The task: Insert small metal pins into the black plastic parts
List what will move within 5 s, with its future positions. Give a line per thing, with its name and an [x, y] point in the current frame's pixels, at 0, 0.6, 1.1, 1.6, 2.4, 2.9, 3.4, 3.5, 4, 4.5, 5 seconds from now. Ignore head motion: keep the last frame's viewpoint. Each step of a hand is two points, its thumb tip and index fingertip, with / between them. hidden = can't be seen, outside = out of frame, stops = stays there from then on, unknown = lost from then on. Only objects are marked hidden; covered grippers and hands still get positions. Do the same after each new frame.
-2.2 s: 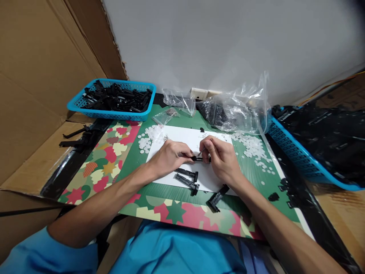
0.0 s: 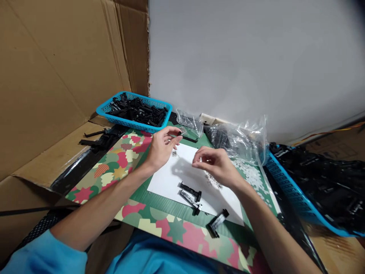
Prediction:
black plastic part: [188, 138] [201, 170] [200, 172] [202, 175] [200, 172] [201, 169] [202, 165] [202, 166] [198, 176] stops
thin metal tool with white tip: hidden [236, 174] [232, 177] [232, 178] hidden hidden hidden hidden hidden [230, 168] [223, 166]
left hand: [184, 137]/[181, 134] [202, 158]/[204, 157] [202, 159]/[205, 158] [201, 162]/[207, 161] [201, 159]/[204, 158] [200, 157]/[202, 155] [199, 164]/[197, 155] [199, 166]/[196, 159] [192, 176]/[198, 175] [190, 176]/[194, 178] [194, 181]/[194, 179]
right hand: [193, 163]/[195, 165] [211, 184]/[212, 184] [209, 189]/[210, 187] [207, 195]/[209, 191] [204, 192]/[205, 189] [205, 185]/[207, 180] [211, 175]/[208, 172] [212, 175]/[208, 172] [212, 181]/[205, 177] [234, 160]/[219, 161] [217, 157]/[212, 170]

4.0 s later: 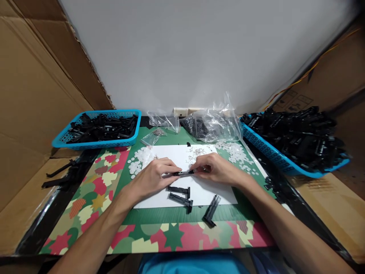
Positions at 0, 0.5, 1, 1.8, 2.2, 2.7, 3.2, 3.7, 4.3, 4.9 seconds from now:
thin metal tool with white tip: hidden [206, 156] [200, 156] [191, 157] [193, 156] [191, 157] [199, 152] [226, 152] [232, 158] [230, 158]
left hand: [177, 176]/[183, 173] [175, 177]/[180, 177] [179, 181]/[180, 178] [179, 181]/[180, 179] [179, 181]/[180, 179] [179, 181]/[180, 179] [180, 181]/[180, 181] [178, 179]/[182, 177] [178, 178]/[183, 176] [178, 178]/[180, 179]
right hand: [197, 173]/[190, 172] [206, 146]/[196, 152] [191, 149]/[192, 163] [187, 152]/[188, 165] [186, 154]/[190, 166] [185, 154]/[191, 167] [192, 153]/[199, 167] [237, 122]/[229, 150] [246, 121]/[228, 148] [241, 127]/[212, 151]

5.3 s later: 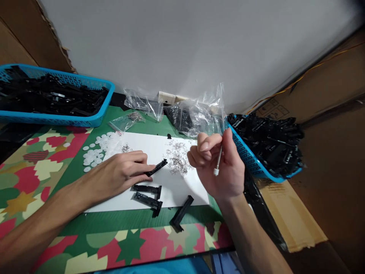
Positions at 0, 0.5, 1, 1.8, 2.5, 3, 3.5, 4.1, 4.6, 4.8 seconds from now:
black plastic part: [157, 167] [159, 167] [159, 167] [159, 167] [158, 166] [158, 154] [179, 138] [242, 122] hidden hidden
left hand: [149, 175]/[155, 172] [150, 172]/[159, 170] [152, 175]/[159, 171] [152, 175]/[158, 172] [152, 173]/[158, 171] [150, 160]/[156, 153] [145, 150]/[151, 134] [141, 153]/[153, 152] [111, 127]/[121, 124] [96, 120]/[103, 119]
right hand: [234, 126]/[196, 151] [174, 148]/[174, 162] [172, 150]/[172, 164] [171, 150]/[172, 165] [176, 149]/[174, 162] [173, 153]/[168, 149] [188, 147]/[189, 146] [237, 121]/[236, 123] [239, 114]/[230, 112] [195, 143]/[193, 140]

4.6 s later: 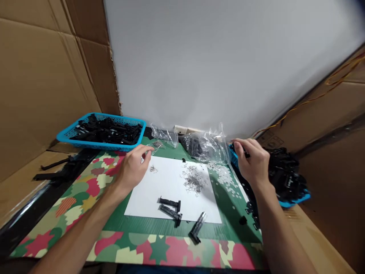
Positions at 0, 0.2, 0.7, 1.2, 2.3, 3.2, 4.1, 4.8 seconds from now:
black plastic part: [169, 202] [169, 202] [169, 202] [172, 199] [173, 176] [179, 175] [181, 176] [181, 172]
left hand: [150, 153]/[154, 151] [140, 148]/[142, 147] [156, 167]/[156, 166] [171, 199]/[172, 190] [168, 184]/[167, 178] [180, 184]/[180, 179] stops
right hand: [236, 146]/[231, 144] [207, 166]/[205, 164] [197, 177]/[198, 177] [178, 208]/[180, 205] [190, 188]/[188, 190] [189, 181]/[183, 182] [189, 180]/[187, 178] [185, 180]/[184, 181]

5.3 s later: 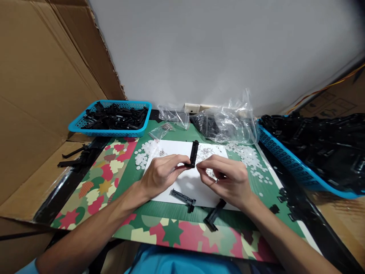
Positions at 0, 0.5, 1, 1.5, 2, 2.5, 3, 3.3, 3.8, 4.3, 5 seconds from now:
black plastic part: [194, 154] [196, 157] [196, 157] [195, 155] [196, 155] [195, 156] [196, 157] [195, 157] [199, 162] [194, 171] [194, 179]
thin metal tool with white tip: hidden [215, 183] [217, 186] [215, 182] [220, 178] [216, 182] [218, 184] [214, 186] [218, 174] [208, 174] [194, 174]
left hand: [187, 167]/[190, 164] [183, 168]/[192, 168] [184, 170]/[192, 168] [182, 165]/[189, 165] [186, 166]/[188, 165] [186, 167]/[191, 165] [182, 169]/[191, 169] [181, 167]/[190, 167] [186, 171]/[190, 169] [190, 176]/[189, 169] [185, 181]/[185, 178]
right hand: [203, 168]/[199, 172] [201, 170]/[195, 172] [202, 172]/[192, 174] [201, 170]/[192, 168] [200, 171]/[198, 166] [201, 169]/[196, 170] [201, 172]/[193, 172] [202, 171]/[193, 170] [203, 168]/[197, 158] [199, 172]/[197, 170] [198, 163]/[197, 174]

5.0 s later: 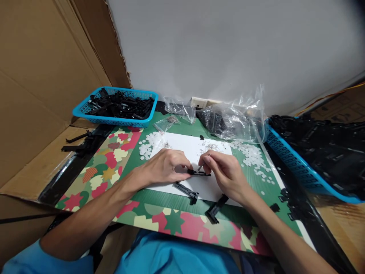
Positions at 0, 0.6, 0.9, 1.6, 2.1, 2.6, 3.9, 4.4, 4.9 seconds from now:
black plastic part: [199, 173] [197, 172] [197, 172] [196, 172] [194, 172] [192, 172] [167, 116] [162, 117] [161, 118]
thin metal tool with white tip: [200, 167] [196, 168] [197, 167] [207, 156] [201, 157] [202, 161] [197, 147] [176, 141] [174, 141]
left hand: [189, 174]/[189, 172] [189, 174]/[189, 174] [189, 174]/[187, 174] [189, 174]/[189, 173] [191, 175]/[189, 174] [190, 175]/[187, 176] [161, 120]/[157, 120] [157, 119]/[152, 118] [156, 119]/[152, 119]
right hand: [205, 157]/[202, 168] [200, 159]/[199, 169] [198, 161]/[197, 169] [195, 163]/[196, 167] [193, 164]/[196, 171] [193, 167]/[195, 171] [202, 146]/[197, 147] [172, 148]/[172, 148] [171, 148]/[172, 148]

